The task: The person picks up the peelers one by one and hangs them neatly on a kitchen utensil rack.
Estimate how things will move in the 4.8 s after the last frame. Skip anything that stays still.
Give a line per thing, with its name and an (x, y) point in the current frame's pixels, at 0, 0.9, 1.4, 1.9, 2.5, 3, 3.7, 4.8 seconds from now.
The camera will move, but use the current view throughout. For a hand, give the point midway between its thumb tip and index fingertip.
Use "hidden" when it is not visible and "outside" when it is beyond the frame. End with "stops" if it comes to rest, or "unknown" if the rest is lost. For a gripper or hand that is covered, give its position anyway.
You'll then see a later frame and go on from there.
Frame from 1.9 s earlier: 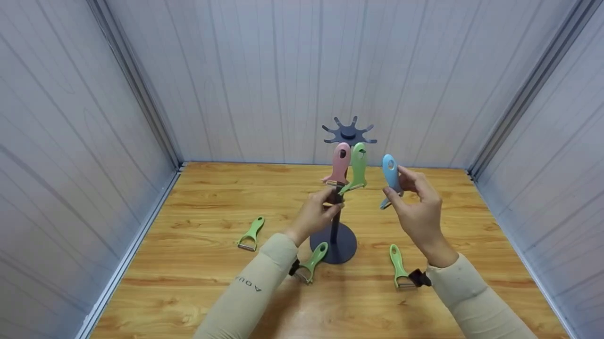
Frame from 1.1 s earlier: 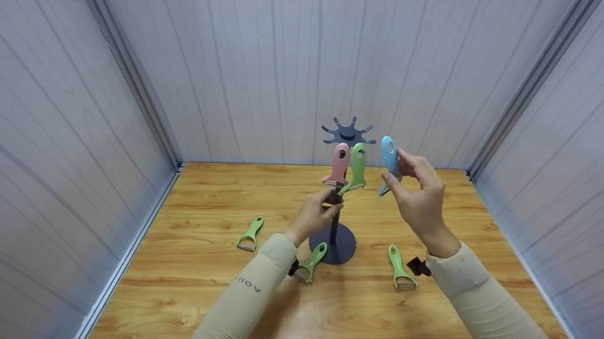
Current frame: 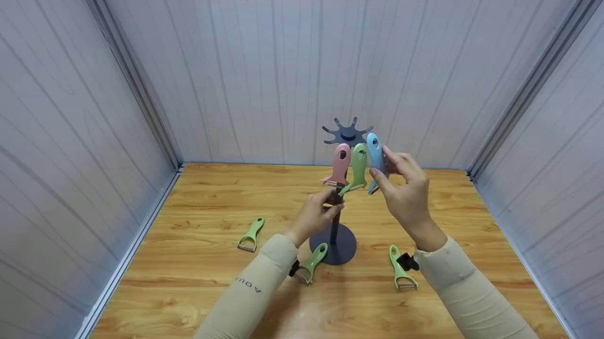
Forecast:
right hand: (373, 156) (380, 174) (383, 185) (389, 202) (391, 218) (392, 234) (391, 256) (388, 268)

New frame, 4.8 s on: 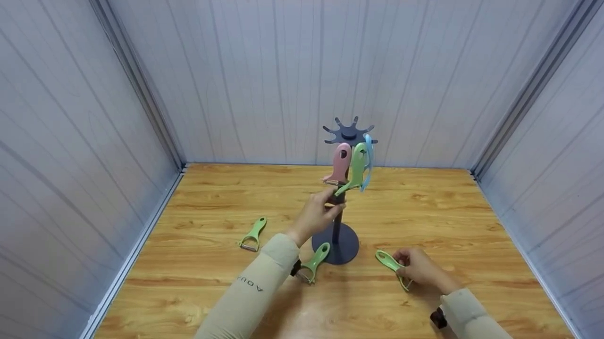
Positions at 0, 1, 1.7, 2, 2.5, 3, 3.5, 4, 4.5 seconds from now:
green peeler: (394, 266) (395, 251) (395, 241) (393, 239) (392, 231) (392, 217) (394, 200) (393, 184) (395, 170)
right hand: (391, 267) (390, 248) (391, 236) (389, 234) (388, 228) (388, 215) (391, 197) (390, 182) (392, 169)

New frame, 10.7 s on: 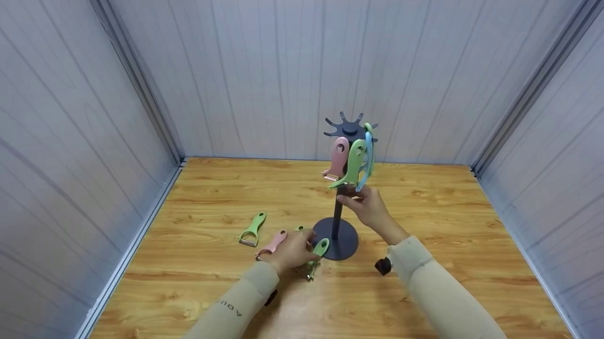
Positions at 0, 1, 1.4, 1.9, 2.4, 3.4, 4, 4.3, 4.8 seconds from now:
green peeler: (316, 256) (315, 254) (314, 252) (313, 242) (309, 231) (304, 215) (301, 198) (297, 189) (296, 172)
left hand: (316, 245) (314, 256) (313, 253) (313, 242) (309, 230) (303, 214) (298, 199) (294, 189) (292, 174)

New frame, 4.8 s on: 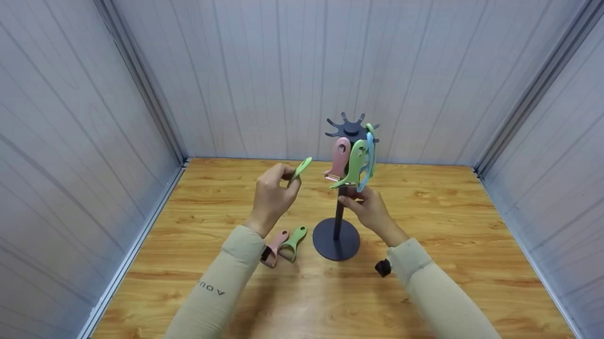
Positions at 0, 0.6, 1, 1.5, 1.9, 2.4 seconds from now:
green peeler: (297, 172) (301, 154) (305, 147) (316, 144) (321, 145) (322, 150)
left hand: (294, 174) (299, 156) (304, 150) (314, 148) (317, 148) (320, 150)

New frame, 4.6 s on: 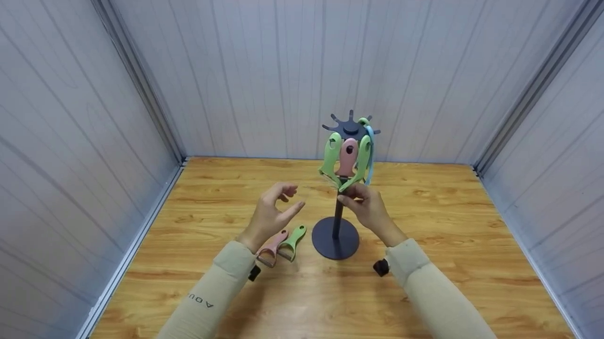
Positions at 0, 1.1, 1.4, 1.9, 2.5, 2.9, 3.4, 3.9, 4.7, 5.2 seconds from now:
green peeler: (293, 241) (293, 241) (293, 241) (297, 238) (298, 238) (300, 238) (301, 230) (301, 218) (298, 201) (297, 187)
left hand: (299, 195) (298, 225) (298, 228) (298, 230) (295, 239) (294, 239) (299, 231) (302, 216) (299, 199) (297, 186)

